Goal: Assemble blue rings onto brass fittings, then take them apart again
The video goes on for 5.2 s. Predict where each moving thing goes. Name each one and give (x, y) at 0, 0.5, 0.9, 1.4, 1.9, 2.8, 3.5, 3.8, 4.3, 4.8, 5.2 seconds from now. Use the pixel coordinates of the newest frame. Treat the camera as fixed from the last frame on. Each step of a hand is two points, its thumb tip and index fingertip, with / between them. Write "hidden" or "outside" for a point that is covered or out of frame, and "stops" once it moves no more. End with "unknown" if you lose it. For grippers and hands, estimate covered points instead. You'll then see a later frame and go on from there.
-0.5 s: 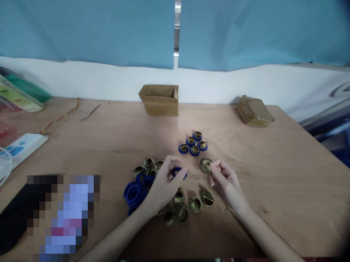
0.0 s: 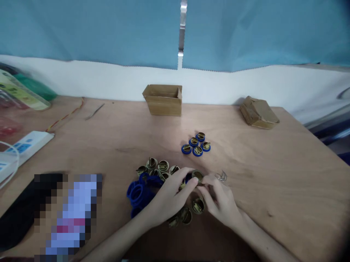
blue plastic ring: (189, 177) (191, 173) (193, 169) (194, 172) (195, 172) (157, 149) (156, 183) (155, 181) hidden hidden hidden
brass fitting: (197, 178) (198, 178) (199, 179) (199, 182) (197, 182) (161, 156) stops
blue plastic ring: (197, 152) (197, 152) (197, 152) (197, 152) (197, 152) (197, 152) (197, 152) (197, 152) (196, 152) (192, 176) (190, 176)
brass fitting: (197, 150) (197, 150) (197, 150) (197, 150) (197, 150) (197, 150) (197, 150) (197, 150) (198, 150) (194, 180) (192, 180)
thin wire clip: hidden hidden hidden hidden (205, 182) (214, 179) hidden hidden hidden hidden hidden
left hand: (195, 178)/(200, 178) (191, 182)/(202, 169) (195, 186)/(202, 172) (196, 188)/(201, 175) (193, 187)/(203, 178) (160, 155)/(164, 154) (146, 182)/(156, 179) (138, 191)/(149, 189) (168, 186)/(175, 183) (196, 185)/(203, 170) (194, 185)/(200, 168)
right hand: (201, 186)/(200, 188) (200, 189)/(200, 186) (201, 188)/(203, 190) (202, 188)/(203, 196) (207, 187)/(207, 199) (215, 174)/(217, 178) (218, 166)/(223, 176) (212, 165)/(215, 173) (199, 147)/(199, 148) (200, 182)/(198, 170) (199, 181)/(196, 173)

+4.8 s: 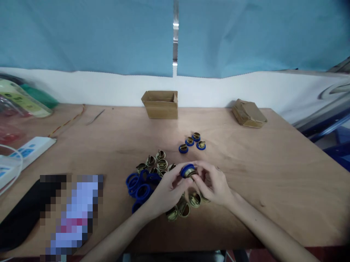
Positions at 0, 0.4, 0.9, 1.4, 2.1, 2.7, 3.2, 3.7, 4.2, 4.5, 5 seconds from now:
blue plastic ring: (187, 170) (186, 170) (188, 170) (187, 172) (189, 175) (190, 172) (191, 173) (188, 174) (188, 171) (188, 172) (181, 177)
brass fitting: (189, 172) (187, 173) (189, 173) (188, 175) (189, 178) (190, 171) (191, 172) (188, 172) (188, 170) (188, 170) (183, 167)
left hand: (192, 178)/(198, 165) (190, 179)/(195, 164) (190, 179)/(196, 162) (189, 181)/(195, 164) (188, 181)/(193, 163) (181, 177)/(189, 172) (183, 176)/(189, 173) (179, 175)/(184, 171) (182, 177)/(183, 172) (182, 178)/(183, 173) (175, 173)/(179, 174)
right hand: (195, 175)/(193, 165) (194, 175)/(191, 167) (195, 174)/(194, 169) (196, 175)/(192, 168) (197, 177)/(195, 176) (196, 175)/(193, 171) (197, 175)/(193, 171) (193, 177)/(191, 169) stops

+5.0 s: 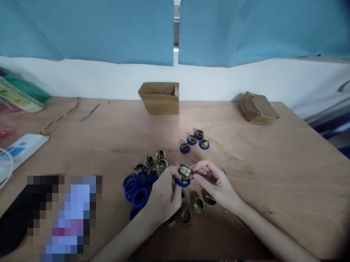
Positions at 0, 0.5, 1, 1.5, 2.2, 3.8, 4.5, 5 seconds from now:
blue plastic ring: (183, 182) (180, 182) (181, 187) (188, 194) (186, 191) (191, 185) (187, 177) (136, 188)
brass fitting: (185, 172) (195, 164) (188, 175) (187, 180) (188, 180) (191, 175) (190, 174) (189, 173)
thin wire clip: hidden hidden hidden hidden (193, 177) (220, 176) (217, 174) hidden
left hand: (176, 178)/(181, 179) (182, 175)/(183, 167) (185, 182)/(189, 166) (190, 186)/(192, 174) (189, 184)/(193, 175) (190, 180)/(194, 176) (188, 176)/(190, 178) (143, 183)/(141, 181)
right hand: (196, 176)/(196, 173) (204, 168)/(203, 168) (197, 178)/(196, 172) (197, 179)/(192, 175) (193, 181)/(200, 189) (220, 173)/(224, 182) (214, 168)/(219, 174) (202, 162)/(198, 161)

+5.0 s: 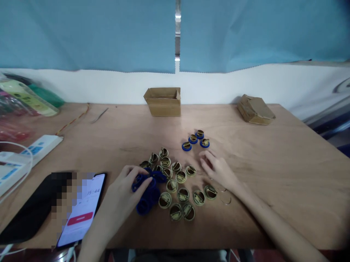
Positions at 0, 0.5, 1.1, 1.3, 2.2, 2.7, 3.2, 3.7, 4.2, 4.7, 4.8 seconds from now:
blue plastic ring: (186, 147) (186, 147) (186, 147) (185, 155) (185, 170) (184, 173) stops
brass fitting: (186, 145) (186, 145) (186, 145) (185, 154) (186, 175) (186, 178) (187, 180) (186, 179) (187, 178) (184, 176) (184, 176)
left hand: (148, 176)/(146, 175) (171, 170)/(173, 172) (172, 169)/(174, 171) (174, 169)/(177, 162) (194, 191)/(191, 168) (190, 187)/(190, 169) (191, 190)/(193, 169) (191, 190)/(191, 167) (186, 189)/(190, 169) (186, 187)/(190, 169) (186, 186)/(189, 169)
right hand: (202, 159)/(199, 158) (193, 147)/(188, 143) (190, 143)/(188, 145) (192, 158)/(188, 158) (193, 175)/(189, 166) (195, 177)/(190, 168) (195, 177)/(191, 173) (192, 174)/(190, 169) (194, 174)/(192, 174) (193, 178)/(192, 180) (193, 178)/(191, 180)

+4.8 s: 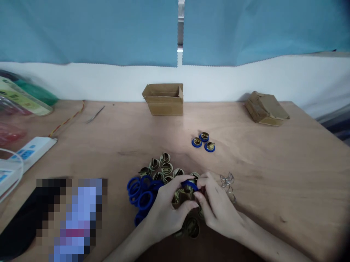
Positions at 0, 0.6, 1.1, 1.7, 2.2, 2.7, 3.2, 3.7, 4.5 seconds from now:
blue plastic ring: (190, 186) (186, 186) (183, 198) (178, 206) (182, 216) (167, 192) (182, 177) (192, 170) (159, 191)
brass fitting: (189, 188) (191, 181) (191, 183) (189, 186) (190, 191) (172, 172) (181, 162) (183, 163) (185, 164)
thin wire clip: hidden hidden hidden hidden (196, 190) (220, 179) (225, 181) hidden hidden
left hand: (191, 199)/(194, 180) (187, 188)/(192, 175) (187, 187)/(187, 177) (192, 191)/(195, 180) (189, 200)/(197, 180) (175, 178)/(178, 165) (182, 166)/(186, 162) (188, 166)/(192, 168) (162, 193)/(170, 184)
right hand: (198, 191)/(196, 195) (204, 200)/(190, 197) (200, 185)/(197, 184) (191, 198)/(201, 200) (198, 200)/(208, 210) (220, 175)/(229, 185) (225, 179)/(234, 190) (220, 175)/(219, 180) (215, 154)/(213, 144)

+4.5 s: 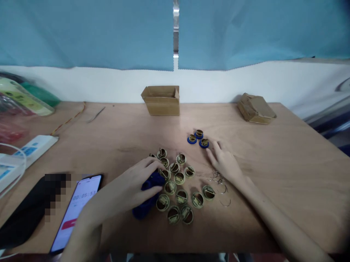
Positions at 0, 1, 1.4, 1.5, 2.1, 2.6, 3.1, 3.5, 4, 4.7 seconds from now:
blue plastic ring: (204, 144) (204, 144) (206, 175) (206, 175) (193, 170) (191, 170) (192, 174) (194, 175) (194, 179) (197, 178)
brass fitting: (204, 142) (204, 142) (203, 175) (202, 175) (195, 176) (192, 175) (193, 178) (195, 178) (195, 178) (196, 173)
left hand: (158, 183)/(166, 174) (192, 175)/(195, 172) (189, 177)/(194, 179) (188, 177)/(194, 179) (192, 179)/(193, 166) (191, 177)/(190, 173) (193, 180)/(192, 174) (191, 180)/(192, 172) (191, 181)/(194, 173) (186, 179)/(193, 172)
right hand: (209, 149)/(206, 141) (205, 154)/(207, 159) (203, 181)/(209, 174) (202, 180)/(208, 175) (194, 167)/(196, 176) (199, 172)/(195, 165) (200, 176)/(196, 166) (200, 175)/(197, 167) (201, 177)/(198, 174) (201, 175)/(198, 170)

